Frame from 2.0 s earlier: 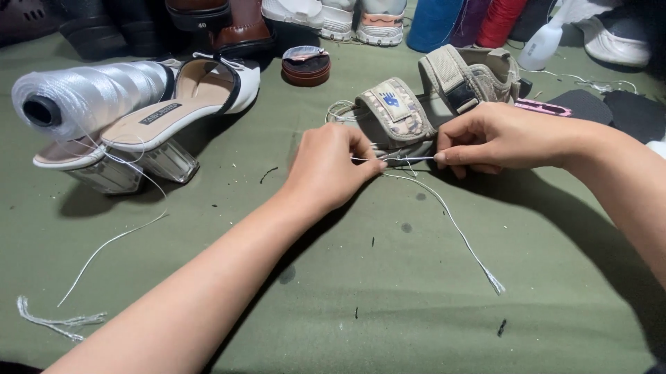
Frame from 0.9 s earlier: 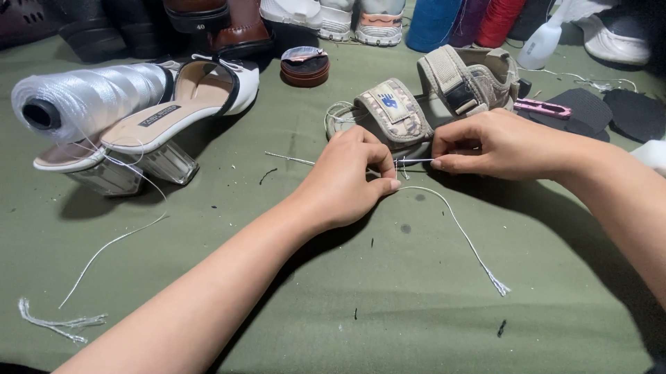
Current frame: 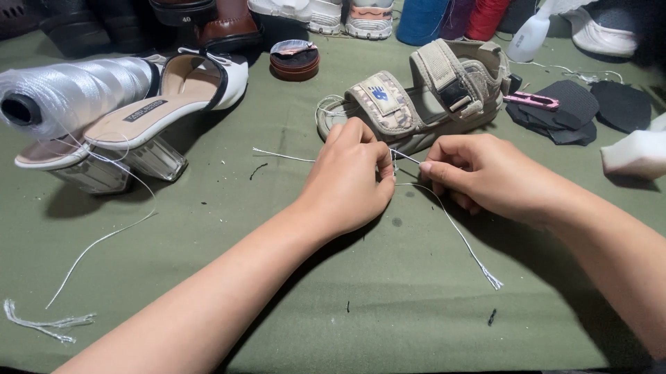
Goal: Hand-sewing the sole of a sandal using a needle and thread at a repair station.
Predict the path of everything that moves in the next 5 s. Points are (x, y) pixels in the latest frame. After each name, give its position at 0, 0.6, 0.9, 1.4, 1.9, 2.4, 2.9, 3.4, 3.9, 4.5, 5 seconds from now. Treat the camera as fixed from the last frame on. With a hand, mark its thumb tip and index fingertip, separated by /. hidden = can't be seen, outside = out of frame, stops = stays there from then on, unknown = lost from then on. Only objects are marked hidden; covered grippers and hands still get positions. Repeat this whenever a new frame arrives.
wooden-handled sewing awl: (417, 162) (416, 172) (415, 174) (414, 174) (414, 177) (411, 177) (410, 178) (416, 179) stops
white stitching thread: (416, 186) (414, 194) (412, 198) (408, 202) (403, 207) (395, 212) (388, 195) (387, 191) (385, 188) (389, 195) (395, 195)
left hand: (388, 174)/(384, 179) (391, 174)/(382, 180) (387, 176)/(377, 182) (386, 175)/(374, 177) (388, 175)/(375, 175) (377, 173)/(374, 174) (408, 141)/(377, 132) (378, 157)/(392, 156) (379, 160)/(379, 156) (391, 157)/(379, 153) (381, 154)/(378, 153)
right hand: (420, 168)/(429, 185) (422, 181)/(432, 205) (423, 183)/(428, 208) (420, 183)/(429, 209) (420, 186)/(422, 215) (417, 183)/(420, 216) (415, 184)/(420, 216) (424, 196)/(427, 209) (423, 195)/(423, 209) (422, 193)/(424, 208) (420, 187)/(420, 210)

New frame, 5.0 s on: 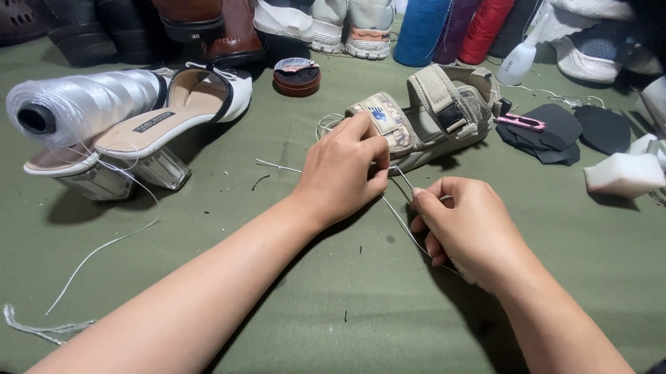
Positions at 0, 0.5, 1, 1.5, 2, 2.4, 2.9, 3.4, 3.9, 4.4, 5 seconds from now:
wooden-handled sewing awl: (412, 188) (429, 221) (488, 201) (518, 168) (532, 198) stops
pink thread snips: (520, 122) (520, 122) (520, 122) (520, 122) (520, 122) (520, 122) (520, 122) (520, 122) (520, 122) (520, 122) (541, 105)
white stitching thread: (391, 208) (396, 188) (400, 187) (401, 189) (392, 178) (421, 167) (426, 195) (403, 174) (411, 177) (429, 185) (429, 184)
left hand: (379, 168)/(376, 167) (379, 169)/(376, 168) (363, 127)/(361, 134) (362, 127)/(356, 141) (358, 179)/(341, 168) (351, 156)/(338, 151) (363, 163)/(353, 162) (363, 143)/(357, 147) (358, 134)/(360, 144) (357, 137)/(359, 154) (344, 128)/(328, 122)
right hand: (416, 201)/(415, 223) (417, 187)/(404, 195) (494, 140)/(485, 188) (492, 181)/(504, 172) (399, 191)/(406, 190) (498, 142)/(486, 152) (530, 182)/(511, 177) (418, 182)/(415, 184) (434, 178)/(432, 170) (503, 167)/(511, 153) (507, 119)/(513, 102)

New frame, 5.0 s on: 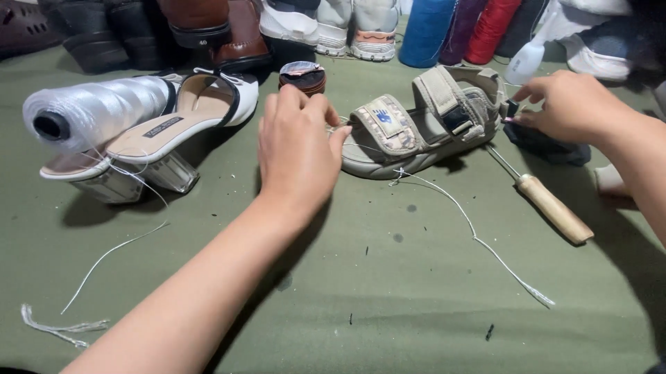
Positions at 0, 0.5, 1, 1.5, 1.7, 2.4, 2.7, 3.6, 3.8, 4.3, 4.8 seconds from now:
pink thread snips: (546, 104) (562, 92) (489, 168) (498, 176) (502, 182) (531, 199) stops
white stitching thread: (433, 185) (431, 185) (430, 186) (430, 185) (433, 185) (405, 174) (416, 178) (418, 184) (419, 184) (421, 184) (443, 170)
left hand: (347, 129)/(331, 124) (392, 183)/(388, 191) (388, 187)/(390, 194) (357, 166)/(323, 143) (336, 180)/(317, 182) (328, 104)/(319, 114) (348, 110)/(330, 123) (347, 122)/(346, 140) (342, 121)/(343, 136) (334, 114)/(339, 126) (286, 86)/(275, 107)
right hand: (514, 119)/(520, 101) (579, 79)/(572, 91) (478, 166)/(492, 194) (497, 181)/(509, 184) (492, 187)/(510, 168) (422, 154)/(418, 132) (410, 193)/(427, 183) (439, 168)/(438, 184) (437, 172)/(439, 186) (446, 168)/(447, 180) (504, 158)/(483, 174)

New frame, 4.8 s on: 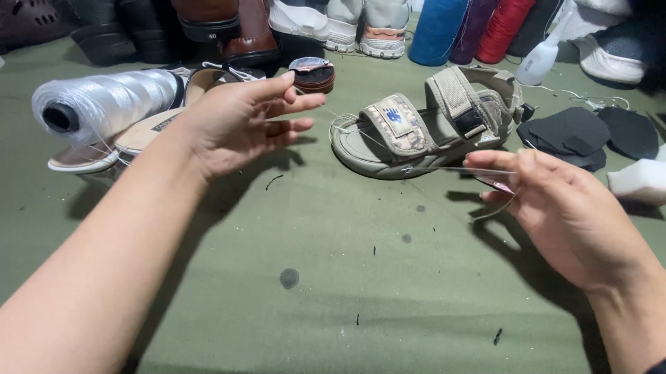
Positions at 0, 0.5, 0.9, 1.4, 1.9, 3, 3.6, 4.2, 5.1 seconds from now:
white stitching thread: (453, 169) (434, 182) (431, 185) (447, 206) (434, 203) (413, 170) (413, 171) (410, 179) (418, 181)
left hand: (297, 81)/(286, 102) (338, 78)/(322, 88) (341, 80)/(331, 87) (377, 160)/(367, 158) (368, 137)/(366, 145) (356, 124)/(347, 131) (348, 124)/(351, 137) (358, 125)/(354, 137) (356, 117)/(351, 132)
right hand: (516, 158)/(494, 174) (467, 156)/(485, 185) (466, 165)/(484, 194) (523, 182)/(506, 165) (425, 143)/(423, 145) (424, 184)/(432, 195) (428, 171)/(436, 183) (429, 171)/(430, 189) (441, 161)/(447, 184)

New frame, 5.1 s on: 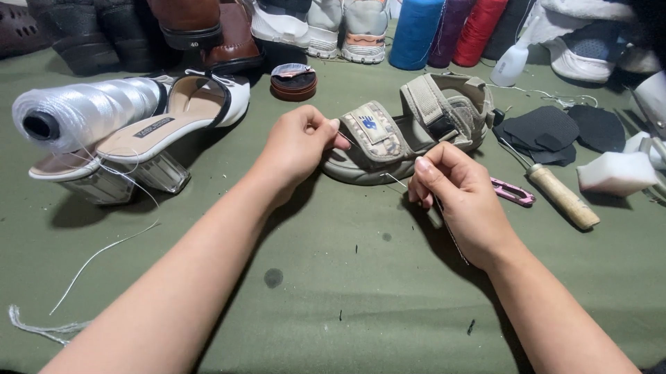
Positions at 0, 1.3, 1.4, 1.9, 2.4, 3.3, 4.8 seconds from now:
white stitching thread: (398, 181) (396, 180) (394, 178) (419, 158) (384, 174) (390, 168) (391, 192)
left hand: (336, 121)/(332, 136) (340, 179)/(338, 174) (344, 182)/(341, 184) (352, 127)/(358, 138) (338, 113)/(347, 128) (337, 112)/(346, 120) (354, 122)/(358, 134)
right hand: (418, 160)/(425, 182) (420, 192)/(433, 199) (425, 174)/(440, 189) (386, 154)/(389, 155) (391, 129)/(389, 138) (397, 144)/(395, 152) (412, 223)/(428, 237)

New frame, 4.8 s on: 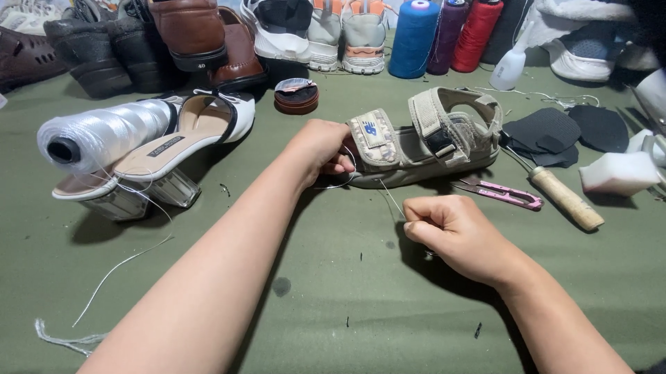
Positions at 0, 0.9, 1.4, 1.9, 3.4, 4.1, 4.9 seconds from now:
beige camouflage strap sandal: (414, 141) (409, 144) (415, 109) (409, 105) (407, 118) stops
white stitching thread: (392, 199) (430, 211) (392, 142) (398, 134) (404, 126) (399, 131) (398, 133)
left hand: (355, 132)/(360, 143) (353, 178)/(342, 157) (379, 112)/(368, 124) (382, 106)/(360, 128) (369, 139)/(341, 144) (363, 128)/(350, 136) (357, 125)/(348, 130)
right hand: (414, 229)/(429, 242) (523, 187)/(522, 174) (409, 136)/(402, 154) (431, 96)/(423, 114) (434, 100)/(421, 113) (436, 96)/(425, 112) (431, 97)/(419, 114)

